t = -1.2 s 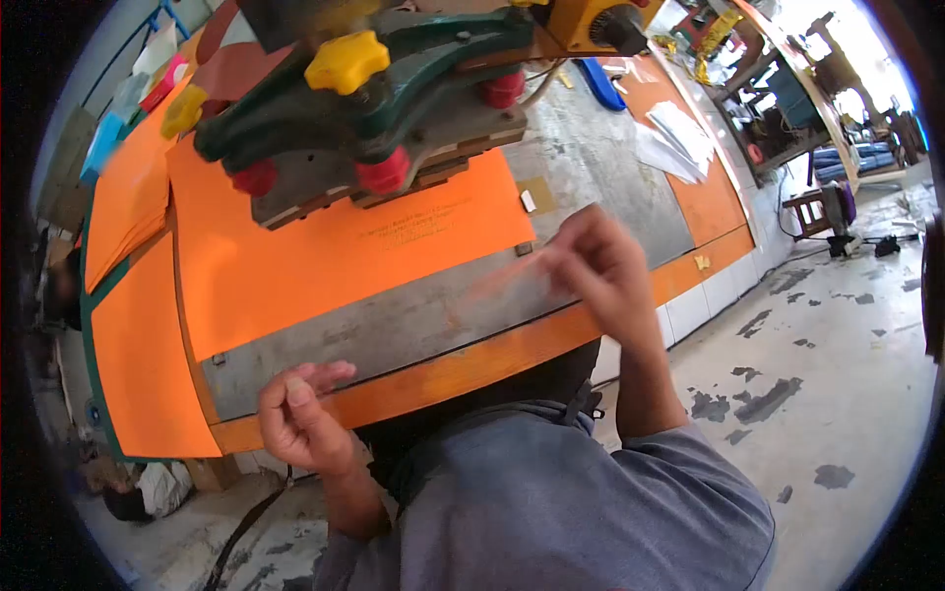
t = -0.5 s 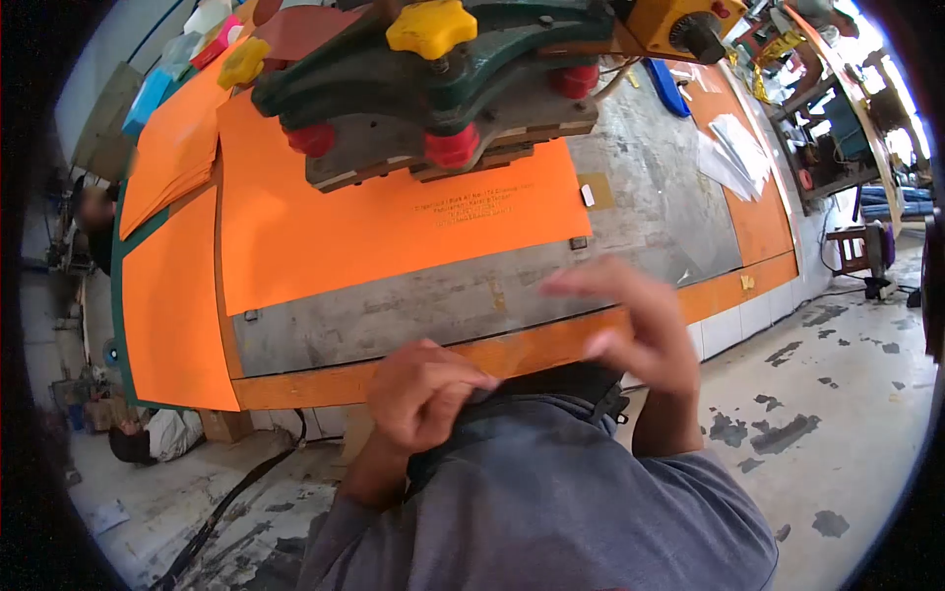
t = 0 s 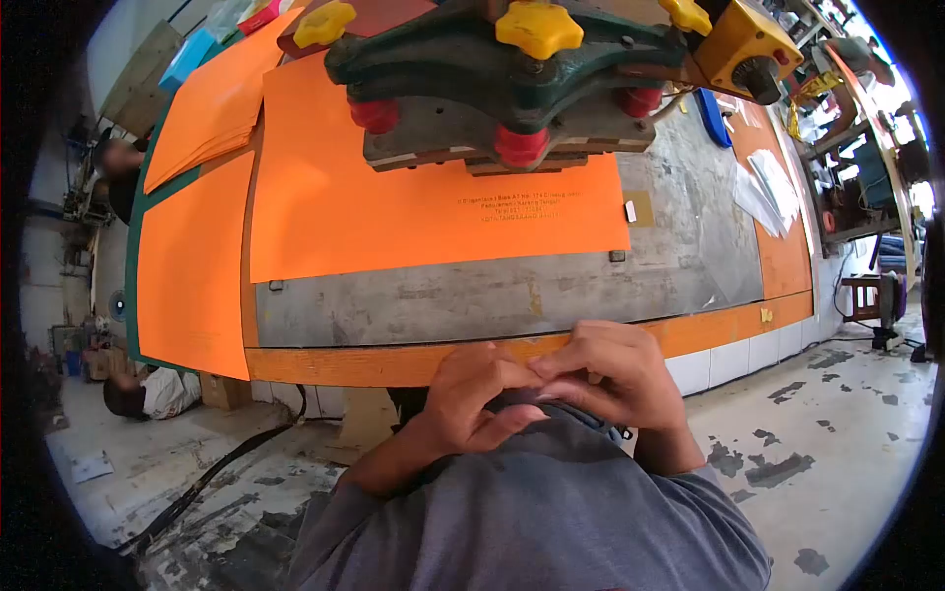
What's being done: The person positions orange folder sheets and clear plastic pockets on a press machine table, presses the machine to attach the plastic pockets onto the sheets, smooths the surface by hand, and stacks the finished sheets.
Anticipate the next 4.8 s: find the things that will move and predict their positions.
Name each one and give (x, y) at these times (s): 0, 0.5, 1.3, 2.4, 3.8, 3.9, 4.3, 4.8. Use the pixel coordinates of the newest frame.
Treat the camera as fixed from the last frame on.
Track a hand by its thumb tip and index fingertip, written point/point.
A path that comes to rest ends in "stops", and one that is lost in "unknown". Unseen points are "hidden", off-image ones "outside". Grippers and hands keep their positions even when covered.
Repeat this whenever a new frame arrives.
small clear plastic pocket: (534, 378) (562, 388) (590, 390) (529, 227) (516, 197) stops
left hand: (552, 404)/(538, 379) (556, 405)/(558, 381) (553, 408)/(560, 393) (469, 279)/(475, 233) (477, 217)/(481, 184) (477, 216)/(484, 183) (479, 217)/(486, 180) (469, 216)/(471, 180)
right hand: (541, 400)/(538, 368) (572, 392)/(581, 377) (611, 398)/(615, 380) (579, 258)/(581, 239) (543, 251)/(553, 195) (540, 253)/(554, 197) (540, 251)/(553, 199) (544, 247)/(558, 192)

